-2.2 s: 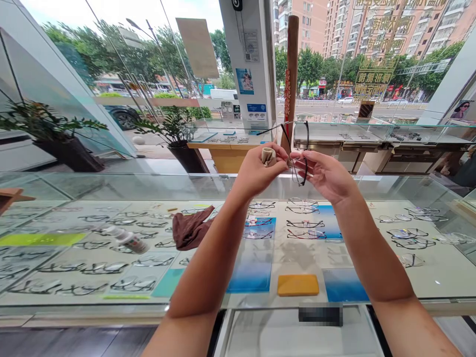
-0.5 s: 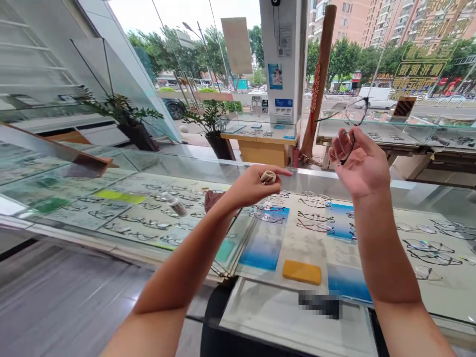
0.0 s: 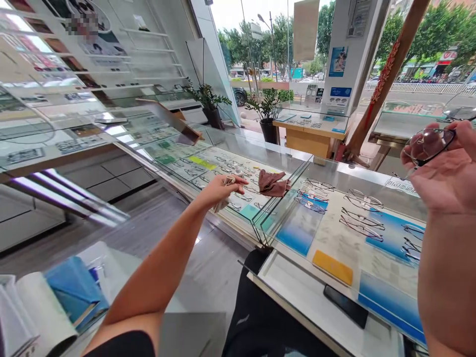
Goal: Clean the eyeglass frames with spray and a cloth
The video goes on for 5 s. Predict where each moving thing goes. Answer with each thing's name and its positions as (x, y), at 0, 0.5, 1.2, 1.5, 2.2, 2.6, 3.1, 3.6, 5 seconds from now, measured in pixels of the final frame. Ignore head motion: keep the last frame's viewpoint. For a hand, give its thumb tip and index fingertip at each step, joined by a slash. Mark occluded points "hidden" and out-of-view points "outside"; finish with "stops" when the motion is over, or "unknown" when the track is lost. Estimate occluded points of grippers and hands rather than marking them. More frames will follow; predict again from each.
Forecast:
black half-rim eyeglasses: (448, 129) (444, 130) (455, 126) (454, 128) (467, 129) (415, 139) (399, 148) (389, 153) (418, 138)
beige cleaning cloth: (225, 192) (218, 193) (234, 189) (263, 182) (371, 180) (354, 166) hidden hidden (232, 183)
small white spray bottle: (242, 182) (242, 182) (240, 174) (259, 163) (377, 136) (354, 139) (358, 140) (364, 143) (244, 162)
left hand: (242, 188)/(247, 186) (231, 175)/(229, 173) (248, 176)/(244, 175) (269, 170)/(264, 166) (362, 82)/(376, 146) (342, 99)/(352, 152) (364, 108)/(350, 158) (375, 121)/(350, 161) (251, 166)/(246, 165)
right hand: (450, 130)/(456, 129) (450, 128)/(451, 131) (458, 124)/(462, 128) (455, 124)/(458, 130) (473, 122)/(458, 132) (420, 132)/(413, 140) (394, 144)/(395, 152) (386, 148)/(384, 157) (419, 134)/(419, 140)

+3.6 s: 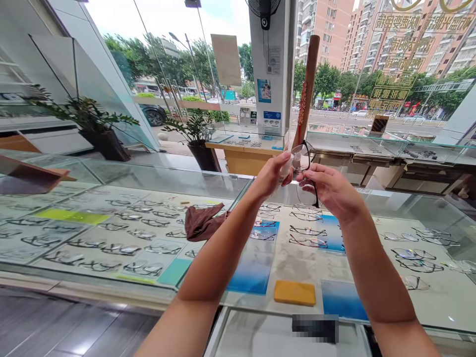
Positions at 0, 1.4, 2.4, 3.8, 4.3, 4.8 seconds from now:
black half-rim eyeglasses: (307, 174) (323, 158) (323, 160) (342, 153) (360, 151) (338, 156)
beige cleaning cloth: hidden (137, 238) (127, 227) (317, 180) (321, 173) (305, 169)
small white spray bottle: (286, 167) (154, 204) (163, 221) stops
left hand: (291, 147)/(283, 182) (170, 206)/(162, 207) (135, 214)/(121, 196) (307, 157)/(313, 181) (303, 162)/(308, 166) (295, 160)/(299, 157)
right hand: (303, 170)/(305, 176) (323, 155)/(325, 160) (323, 158)/(325, 160) (340, 145)/(339, 154) (363, 141)/(360, 146) (337, 149)/(333, 154)

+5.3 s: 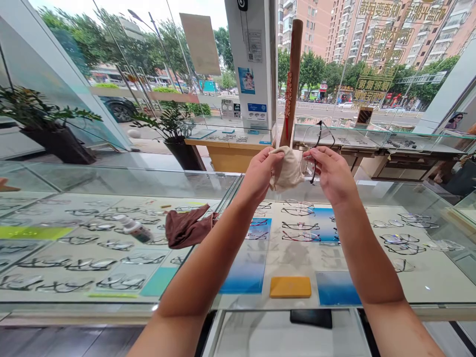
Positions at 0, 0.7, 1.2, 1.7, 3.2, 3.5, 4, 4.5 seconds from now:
black half-rim eyeglasses: (314, 152) (309, 150) (311, 148) (306, 150) (296, 149) (294, 149) stops
beige cleaning cloth: (287, 168) (295, 174) (296, 173) (294, 175) (293, 173) stops
left hand: (285, 152)/(282, 154) (300, 160)/(292, 162) (306, 164)/(299, 163) (307, 165)/(304, 168) (302, 155)/(299, 162) (300, 153)/(296, 162) (298, 151)/(298, 159) (298, 152)/(297, 157)
right hand: (309, 148)/(311, 153) (302, 149)/(304, 151) (303, 148)/(307, 152) (304, 146)/(300, 154) (299, 151)/(293, 162) (293, 160)/(290, 161) (291, 158)/(289, 161) (290, 158)/(286, 157)

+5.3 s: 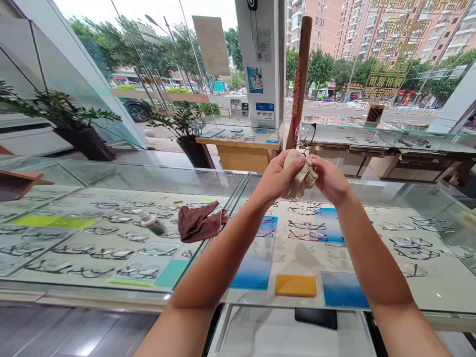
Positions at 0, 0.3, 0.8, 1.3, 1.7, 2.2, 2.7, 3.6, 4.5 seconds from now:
black half-rim eyeglasses: (303, 151) (304, 151) (303, 153) (303, 154) (301, 153) (307, 156) (308, 158) (300, 171) (297, 170)
beige cleaning cloth: (300, 174) (300, 174) (298, 174) (297, 175) (296, 174) (301, 178) (302, 179) (287, 169) (288, 166)
left hand: (306, 155)/(302, 161) (306, 156)/(302, 161) (307, 157)/(301, 163) (307, 159)/(303, 162) (305, 156)/(299, 164) (313, 164)/(307, 167) (303, 154)/(302, 170) (291, 153)/(291, 166) (302, 153)/(294, 160)
right hand: (304, 159)/(309, 168) (304, 160)/(307, 167) (302, 160)/(302, 166) (300, 158)/(298, 166) (301, 156)/(299, 166) (304, 154)/(302, 157) (305, 153)/(305, 157) (296, 168)/(298, 175) (291, 171)/(292, 176)

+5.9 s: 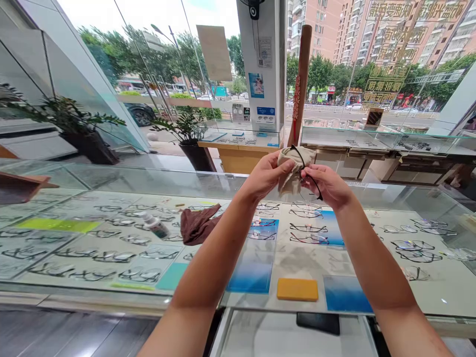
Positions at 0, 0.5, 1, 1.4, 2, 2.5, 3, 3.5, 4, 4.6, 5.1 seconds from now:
black half-rim eyeglasses: (305, 172) (297, 175) (298, 171) (297, 177) (340, 164) (339, 167) (340, 164) (333, 167) (325, 171) (323, 181) (325, 182)
beige cleaning cloth: (294, 169) (291, 169) (287, 162) (277, 156) (303, 245) (314, 284) (318, 281) stops
left hand: (299, 161)/(298, 163) (277, 140)/(289, 156) (274, 147)/(290, 141) (258, 140)/(275, 133) (322, 232)/(299, 236) (337, 285)/(324, 277) (310, 208)/(307, 199) (302, 196)/(302, 185) (298, 187)/(292, 174) (289, 169)/(281, 167) (291, 171)/(291, 171)
right hand: (302, 170)/(301, 175) (293, 171)/(292, 177) (296, 171)/(294, 175) (295, 179)/(293, 182) (337, 160)/(339, 172) (335, 163)/(337, 173) (336, 161)/(337, 172) (329, 164)/(331, 174) (322, 168)/(323, 177) (318, 174)/(322, 185) (323, 179)/(327, 188)

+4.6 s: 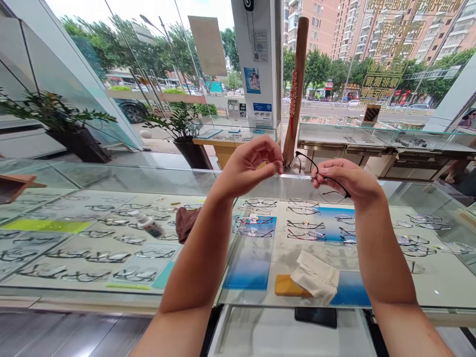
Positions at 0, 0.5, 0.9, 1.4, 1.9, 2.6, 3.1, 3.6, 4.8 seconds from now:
black half-rim eyeglasses: (320, 178) (322, 178) (325, 180) (325, 184) (339, 198) (340, 192) (343, 201) (344, 212) (346, 229)
left hand: (285, 165)/(277, 163) (288, 167)/(288, 168) (311, 195)/(306, 160) (316, 204)/(308, 171) (324, 213)/(321, 180) (324, 206)/(318, 173) (319, 209)/(317, 178) (317, 220)/(321, 184) (323, 241)/(329, 200)
right hand: (315, 171)/(320, 182) (320, 175)/(324, 184) (324, 177)/(327, 186) (323, 168)/(321, 180) (318, 168)/(314, 174) (316, 168)/(306, 170) (311, 175)/(307, 175) (311, 179)/(308, 170) (309, 187)/(313, 182)

